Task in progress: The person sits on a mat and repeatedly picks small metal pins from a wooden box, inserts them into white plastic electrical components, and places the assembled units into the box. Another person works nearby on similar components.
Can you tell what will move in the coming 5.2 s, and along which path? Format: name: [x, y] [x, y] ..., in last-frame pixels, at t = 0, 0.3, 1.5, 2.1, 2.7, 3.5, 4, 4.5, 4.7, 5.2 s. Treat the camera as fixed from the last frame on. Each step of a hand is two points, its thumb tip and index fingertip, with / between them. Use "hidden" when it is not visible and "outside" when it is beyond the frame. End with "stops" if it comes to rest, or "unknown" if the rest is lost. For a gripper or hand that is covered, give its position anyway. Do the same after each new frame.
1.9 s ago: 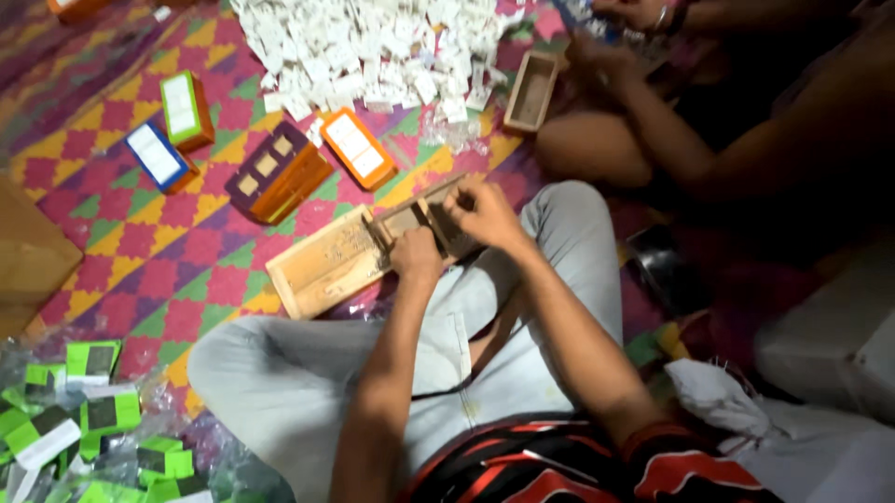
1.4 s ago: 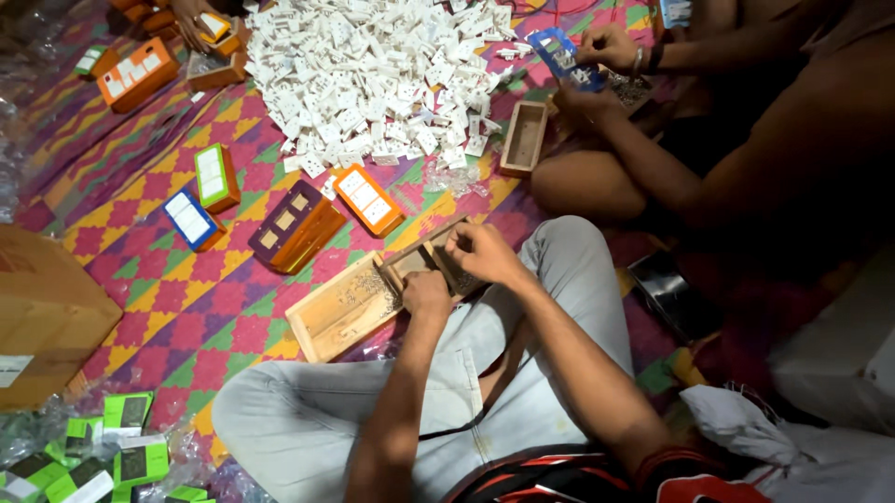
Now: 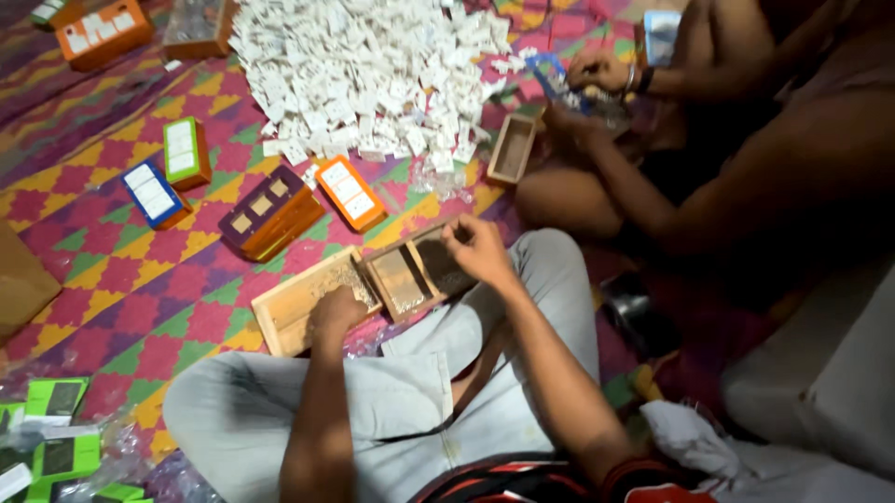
small metal pin: hidden hidden [390, 268] [395, 266] [393, 270] [376, 280] [396, 267] [385, 280] [392, 273] [403, 267]
left hand: [359, 305]/[350, 299] [368, 299]/[361, 295] [388, 273]/[396, 270] [391, 270]/[392, 269] [388, 271]/[384, 270] [368, 255]/[380, 275] [390, 260]/[400, 273] [380, 255]/[387, 283] [387, 259]/[388, 280] [395, 263]/[398, 266]
right hand: [445, 233]/[451, 239] [449, 238]/[451, 240] [394, 263]/[394, 271] [404, 264]/[402, 276] [402, 267]/[402, 272] [381, 286]/[381, 288] [394, 270]/[396, 272] [386, 285]/[387, 286] [392, 276]/[393, 277] [411, 266]/[411, 262]

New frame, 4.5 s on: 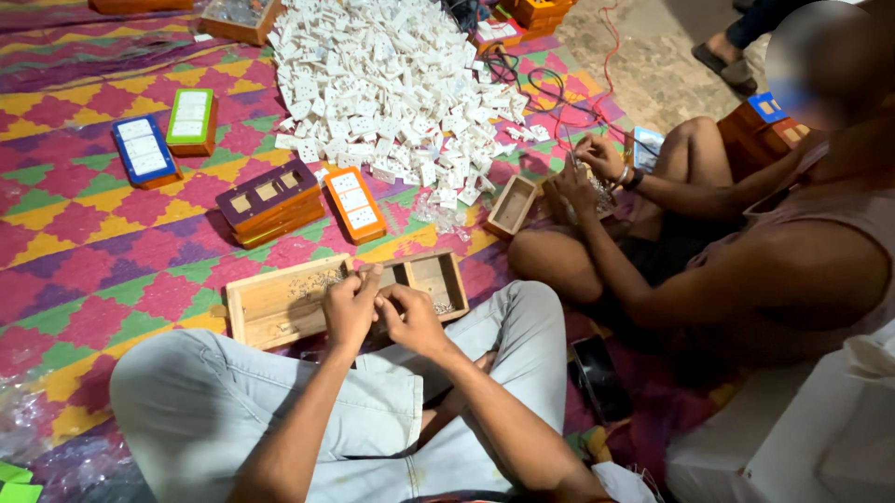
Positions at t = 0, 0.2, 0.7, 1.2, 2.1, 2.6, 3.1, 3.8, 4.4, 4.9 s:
small metal pin: hidden hidden hidden hidden hidden [382, 295] [400, 298] [407, 295] [391, 297] [397, 291]
left hand: [379, 270]/[375, 299] [382, 276]/[376, 297] [386, 282]/[384, 287] [403, 306]/[382, 285] [344, 317]/[346, 309] [379, 295]/[378, 291] [395, 301]/[396, 292] [399, 299]/[402, 290] [384, 290]/[388, 269] [391, 295]/[388, 286]
right hand: [378, 299]/[378, 300] [385, 293]/[384, 294] [402, 288]/[402, 285] [446, 287]/[454, 283] [434, 284]/[443, 293] [399, 301]/[398, 311] [408, 294]/[404, 308] [410, 297]/[403, 301] [389, 306]/[392, 300] [401, 294]/[401, 296]

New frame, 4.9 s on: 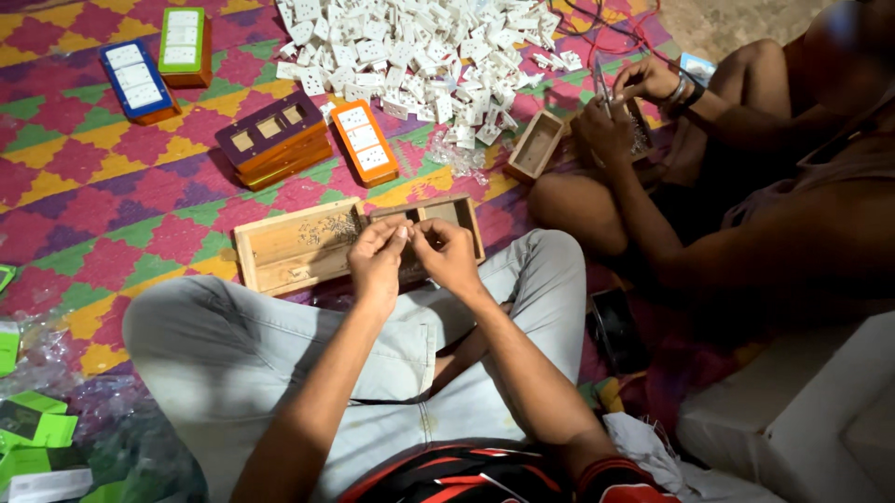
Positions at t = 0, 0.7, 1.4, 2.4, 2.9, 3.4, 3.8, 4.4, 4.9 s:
left hand: [403, 231]/[400, 222] [400, 220]/[402, 235] [400, 215]/[397, 235] [405, 216]/[416, 243] [426, 251]/[413, 253] [428, 262]/[416, 253] [373, 258]/[356, 242] [369, 263]/[362, 258] [394, 225]/[395, 223]
right hand: [414, 231]/[414, 233] [411, 235]/[413, 235] [406, 242]/[407, 237] [416, 235]/[419, 233] [456, 235]/[460, 233] [451, 250]/[456, 246] [450, 237]/[458, 233] [442, 238]/[451, 238] [424, 235]/[429, 244]

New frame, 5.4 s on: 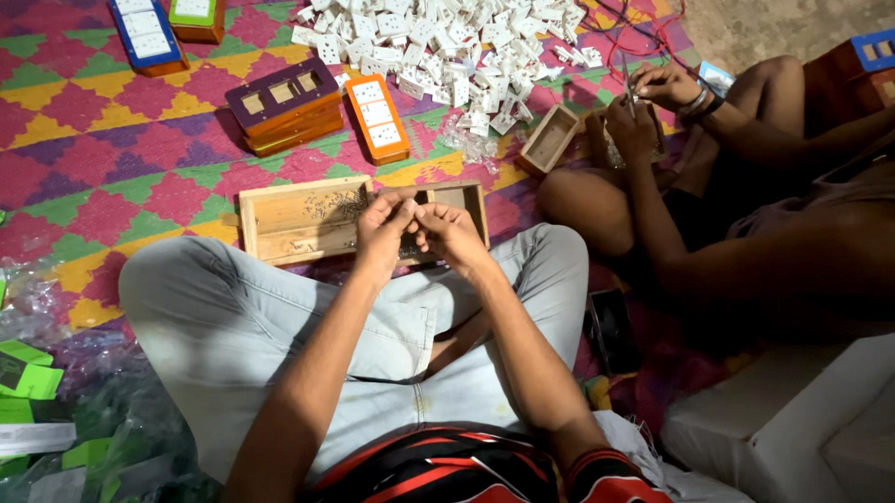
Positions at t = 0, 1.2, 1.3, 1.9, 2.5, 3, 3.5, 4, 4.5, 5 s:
left hand: [412, 203]/[414, 194] [409, 196]/[407, 209] [401, 195]/[416, 197] [405, 192]/[406, 205] [412, 200]/[414, 213] [411, 196]/[423, 209] [408, 206]/[413, 216] [422, 202]/[422, 232] [420, 207]/[412, 238] [428, 237]/[408, 237]
right hand: [421, 210]/[414, 218] [411, 217]/[406, 225] [412, 214]/[407, 223] [418, 211]/[411, 218] [415, 213]/[410, 223] [410, 218]/[408, 231] [416, 217]/[414, 224] [429, 227]/[431, 224] [431, 231]/[431, 228] [463, 219]/[467, 215]

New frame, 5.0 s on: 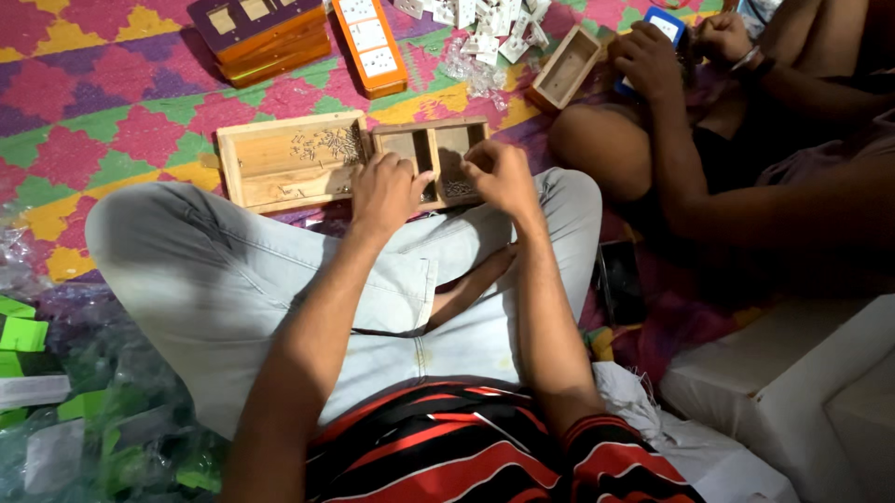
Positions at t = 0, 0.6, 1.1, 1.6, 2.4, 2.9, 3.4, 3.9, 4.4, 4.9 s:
small metal pin: hidden hidden hidden [398, 167] [395, 163] [410, 149] [410, 147] [407, 156] hidden hidden
left hand: [427, 178]/[406, 178] [354, 185]/[345, 179] [355, 162]/[350, 149] [396, 157]/[395, 159] [395, 138]/[395, 161] [401, 143]/[415, 125] [402, 146]/[396, 124] [401, 146]/[404, 158] [409, 194]/[399, 185] [362, 174]/[345, 173]
right hand: [466, 159]/[471, 154] [466, 154]/[467, 153] [434, 160]/[437, 164] [402, 178]/[407, 177] [396, 178]/[390, 179] [407, 160]/[404, 158] [410, 153]/[405, 154] [410, 164]/[412, 160] [444, 181]/[451, 179] [439, 163]/[460, 175]

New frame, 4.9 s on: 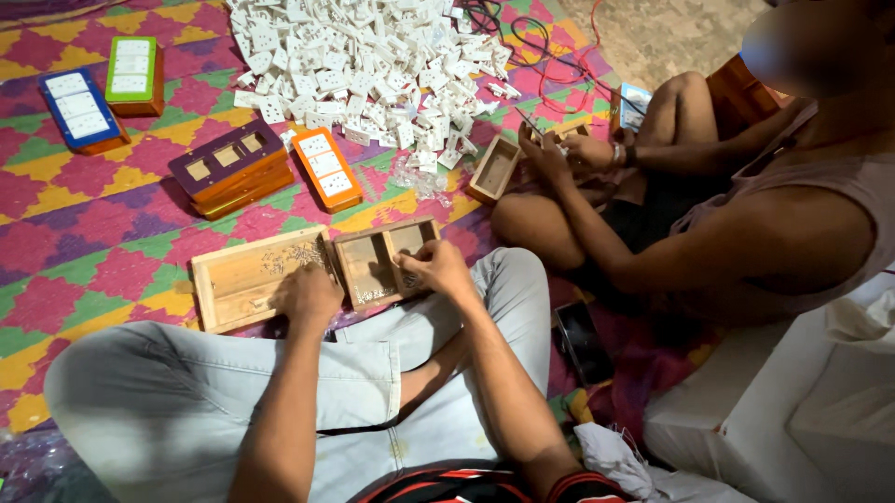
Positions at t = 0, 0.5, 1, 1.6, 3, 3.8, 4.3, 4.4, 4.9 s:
left hand: [331, 277]/[317, 278] [323, 281]/[321, 280] [341, 259]/[340, 254] [373, 259]/[375, 248] [370, 250]/[362, 258] [365, 249]/[359, 265] [364, 247]/[359, 265] [363, 245]/[359, 267] [335, 234]/[348, 264]
right hand: [398, 257]/[418, 264] [398, 257]/[414, 264] [386, 262]/[397, 271] [384, 257]/[383, 264] [382, 256]/[381, 262] [372, 268]/[377, 269] [372, 271]/[374, 270] [372, 272]/[374, 272] [355, 307]/[357, 305]

